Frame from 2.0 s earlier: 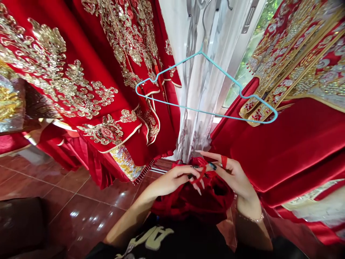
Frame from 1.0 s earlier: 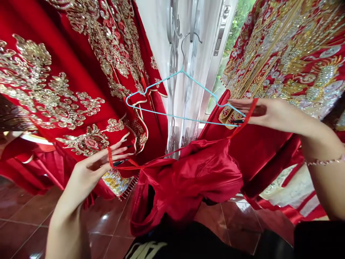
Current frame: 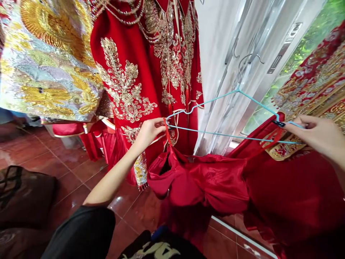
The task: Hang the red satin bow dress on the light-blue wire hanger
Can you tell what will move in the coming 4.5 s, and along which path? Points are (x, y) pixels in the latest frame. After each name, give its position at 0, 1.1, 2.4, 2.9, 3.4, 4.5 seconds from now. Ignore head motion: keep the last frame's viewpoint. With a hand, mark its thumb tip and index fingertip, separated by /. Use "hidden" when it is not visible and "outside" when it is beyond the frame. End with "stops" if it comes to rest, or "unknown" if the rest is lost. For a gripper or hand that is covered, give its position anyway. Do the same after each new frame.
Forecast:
red satin bow dress: (195, 183) (198, 189) (199, 185) (206, 181) (214, 176) (201, 172)
left hand: (169, 126)/(170, 122) (175, 183)/(166, 184) (154, 151)/(149, 150) (155, 138)/(150, 136) (158, 134)/(150, 128) (185, 106)/(191, 96)
right hand: (278, 123)/(304, 131) (283, 156)/(300, 149) (262, 172)/(265, 171) (300, 151)/outside (284, 132)/(339, 93) (271, 131)/(271, 134)

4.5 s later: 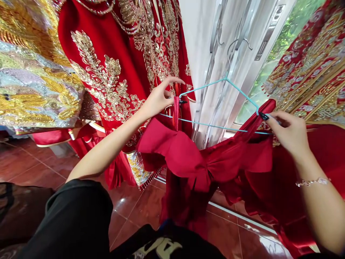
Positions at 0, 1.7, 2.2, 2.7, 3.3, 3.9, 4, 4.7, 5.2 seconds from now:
red satin bow dress: (198, 167) (201, 163) (211, 167) (216, 171) (206, 167) (210, 165) (209, 165) (212, 166) (213, 163)
left hand: (176, 101)/(181, 90) (187, 78)/(173, 92) (202, 95)/(211, 83) (195, 93)/(209, 92) (192, 108)/(207, 86) (194, 105)/(205, 88) (193, 105)/(205, 88) (182, 104)/(191, 92) (179, 105)/(190, 88)
right hand: (263, 119)/(263, 121) (283, 134)/(310, 127) (297, 132)/(319, 125) (286, 99)/(297, 79) (252, 104)/(258, 86) (263, 123)/(257, 108) (264, 123)/(257, 108) (281, 118)/(282, 118) (295, 124)/(309, 131)

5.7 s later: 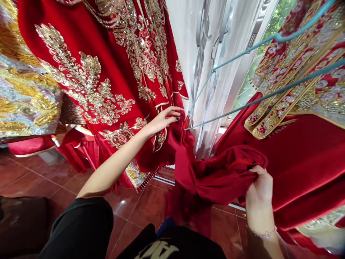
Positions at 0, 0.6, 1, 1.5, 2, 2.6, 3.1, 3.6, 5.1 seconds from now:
red satin bow dress: (208, 180) (208, 185) (210, 185) (209, 186) (203, 195) (208, 196) (204, 197) (206, 197) (197, 199)
light-blue wire hanger: (226, 92) (228, 91) (229, 94) (223, 99) (214, 100) stops
left hand: (176, 122)/(182, 111) (183, 122)/(187, 118) (174, 112)/(174, 113) (160, 108)/(162, 113) (158, 149)/(158, 149) (153, 163)/(152, 161) (178, 178)/(183, 168) (192, 187)/(190, 170) (204, 171)/(209, 170)
right hand: (245, 165)/(248, 166) (247, 178)/(252, 172) (262, 183)/(270, 180) (264, 183)/(274, 183) (245, 182)/(247, 167) (253, 185)/(256, 177) (245, 183)/(248, 174) (238, 182)/(249, 186) (220, 178)/(220, 165)

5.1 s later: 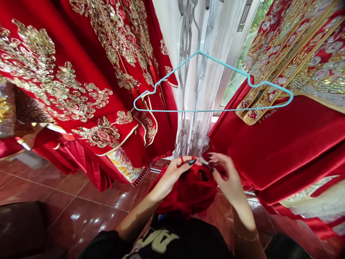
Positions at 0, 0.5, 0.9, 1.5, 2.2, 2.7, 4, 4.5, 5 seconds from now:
red satin bow dress: (190, 191) (178, 193) (182, 189) (199, 176) (203, 169) (195, 166) (174, 171) (175, 172) (180, 171)
light-blue wire hanger: (202, 83) (202, 83) (202, 83) (202, 83) (195, 90) (193, 87) (185, 84) (202, 85) (200, 85)
left hand: (196, 163)/(201, 161) (185, 170)/(190, 165) (158, 174)/(168, 166) (149, 162)/(152, 155) (150, 173)/(157, 161) (146, 173)/(155, 165) (125, 121)/(128, 128) (142, 99)/(147, 96) (147, 100)/(146, 109)
right hand: (212, 168)/(213, 155) (184, 178)/(182, 182) (220, 163)/(213, 154) (294, 110)/(287, 102) (257, 86)/(249, 89) (242, 91)/(238, 96) (239, 104)/(234, 100) (268, 91)/(262, 83) (259, 96)/(251, 90)

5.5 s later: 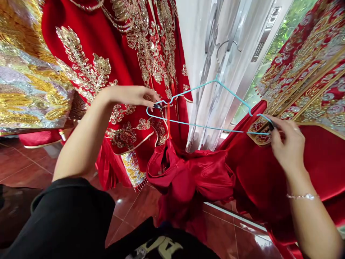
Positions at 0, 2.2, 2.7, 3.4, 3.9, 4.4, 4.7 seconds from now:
red satin bow dress: (189, 178) (197, 166) (190, 166) (192, 166) (192, 163) (205, 164) (209, 162)
left hand: (158, 103)/(158, 104) (167, 100)/(161, 84) (172, 103)/(179, 88) (155, 123)/(156, 128) (163, 91)/(153, 100) (196, 90)/(182, 95) (195, 96)/(183, 101)
right hand: (271, 130)/(268, 117) (266, 126)/(309, 81) (261, 127)/(261, 114) (265, 153)/(262, 140) (278, 140)/(297, 130) (270, 107)/(282, 92) (251, 99)/(253, 85)

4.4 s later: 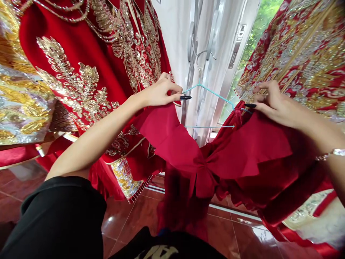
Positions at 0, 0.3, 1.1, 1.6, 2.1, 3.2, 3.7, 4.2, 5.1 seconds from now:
red satin bow dress: (198, 162) (200, 160) (193, 161) (187, 164) (194, 164) (195, 169) (198, 157) (188, 161) (201, 174)
light-blue wire hanger: (201, 107) (201, 107) (199, 108) (197, 108) (198, 107) (200, 109) (200, 108) (202, 108) (216, 105)
left hand: (183, 95)/(170, 100) (183, 100)/(172, 105) (160, 118)/(167, 99) (156, 114)/(163, 98) (158, 108)/(164, 99) (159, 110)/(163, 103) (150, 102)/(155, 100) (139, 110)/(148, 108) (175, 134)/(179, 126)
right hand: (246, 106)/(254, 93) (231, 100)/(231, 88) (238, 123)/(234, 109) (242, 117)/(237, 112) (259, 113)/(256, 112) (238, 124)/(241, 110) unknown

